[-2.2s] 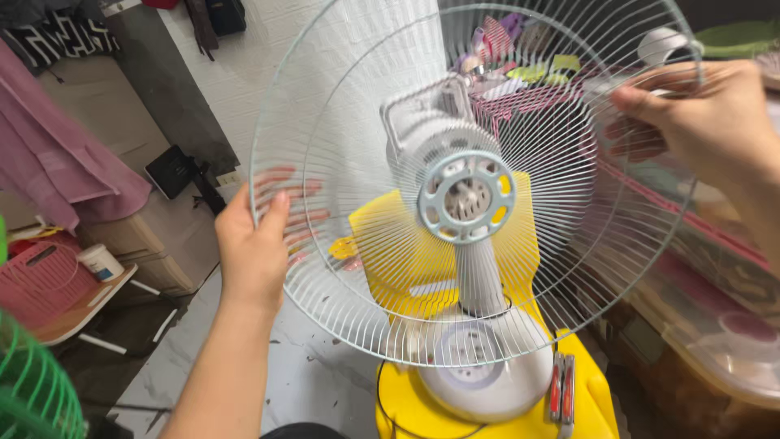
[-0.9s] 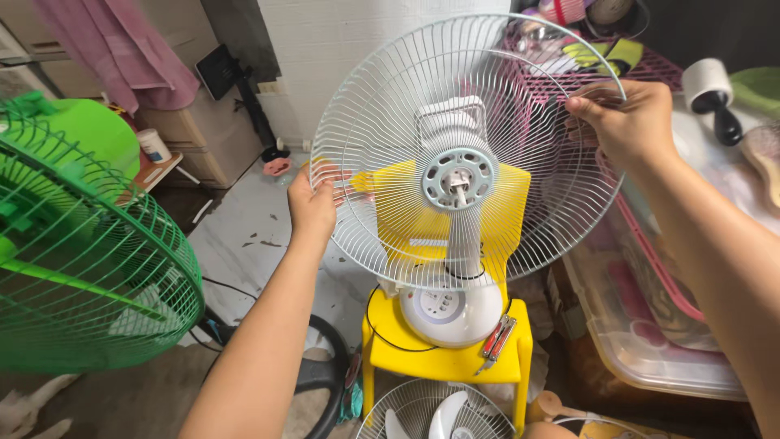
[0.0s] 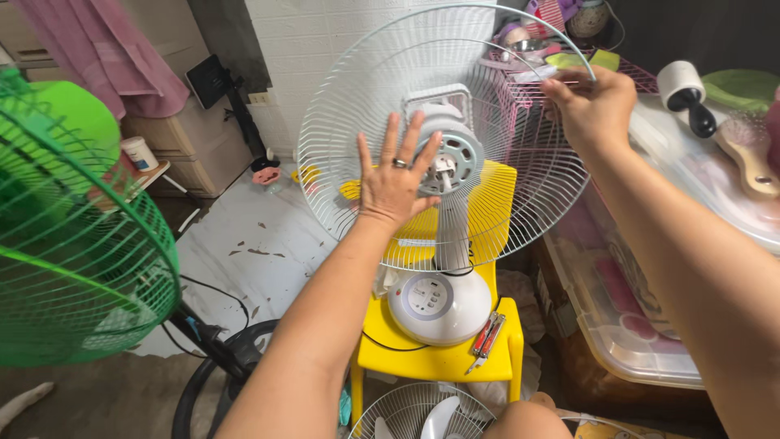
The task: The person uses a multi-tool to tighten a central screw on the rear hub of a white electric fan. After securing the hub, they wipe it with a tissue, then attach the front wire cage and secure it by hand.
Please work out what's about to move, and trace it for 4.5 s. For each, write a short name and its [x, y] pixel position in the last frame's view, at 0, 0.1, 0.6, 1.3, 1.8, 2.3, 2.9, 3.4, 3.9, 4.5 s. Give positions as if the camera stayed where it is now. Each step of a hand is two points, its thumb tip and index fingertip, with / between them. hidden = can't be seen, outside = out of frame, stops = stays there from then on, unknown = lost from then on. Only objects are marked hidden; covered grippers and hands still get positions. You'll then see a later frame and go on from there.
pale wire rear fan guard: [448, 144] [447, 144] [452, 142] [441, 130] [451, 138] stops
white plastic guard lock nut: hidden hidden hidden outside [543, 186] [432, 172] [444, 165] stops
left hand: [437, 205]/[441, 135] [441, 202]/[444, 135] [443, 198]/[448, 131] [460, 193]/[454, 135] [447, 197]/[449, 130] [436, 181]/[434, 128] [437, 179]/[435, 131] [438, 195]/[437, 131] stops
right hand: [547, 82]/[550, 82] [545, 78]/[551, 80] [580, 158]/[629, 121] outside [541, 213]/[548, 168] [430, 188]/[430, 148] [424, 183]/[465, 161] [436, 197]/[456, 177] [436, 207]/[452, 198] [444, 205]/[466, 159]

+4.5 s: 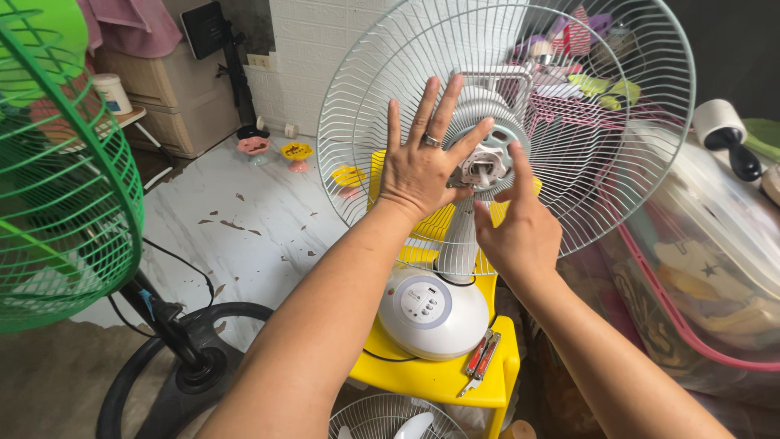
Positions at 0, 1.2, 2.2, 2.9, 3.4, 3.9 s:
left hand: [469, 196]/[494, 120] [468, 195]/[494, 122] [467, 198]/[492, 122] [463, 198]/[492, 124] [462, 205]/[466, 102] [463, 190]/[467, 97]
right hand: [478, 212]/[516, 165] [476, 220]/[517, 170] [466, 225]/[484, 208] [473, 214]/[504, 158] [482, 187]/[487, 147] [455, 182]/[504, 177]

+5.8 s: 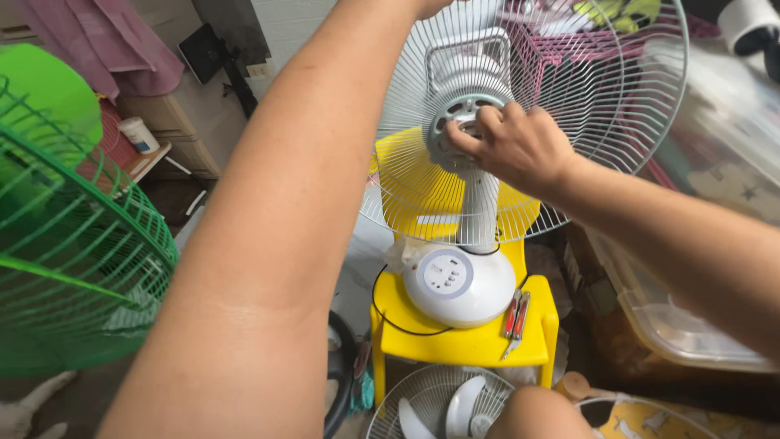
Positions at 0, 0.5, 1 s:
white plastic guard lock nut: [469, 129] [458, 146] [452, 148]
right hand: [475, 151]/[448, 129] [457, 161]/[455, 138] [432, 154]/[461, 132]

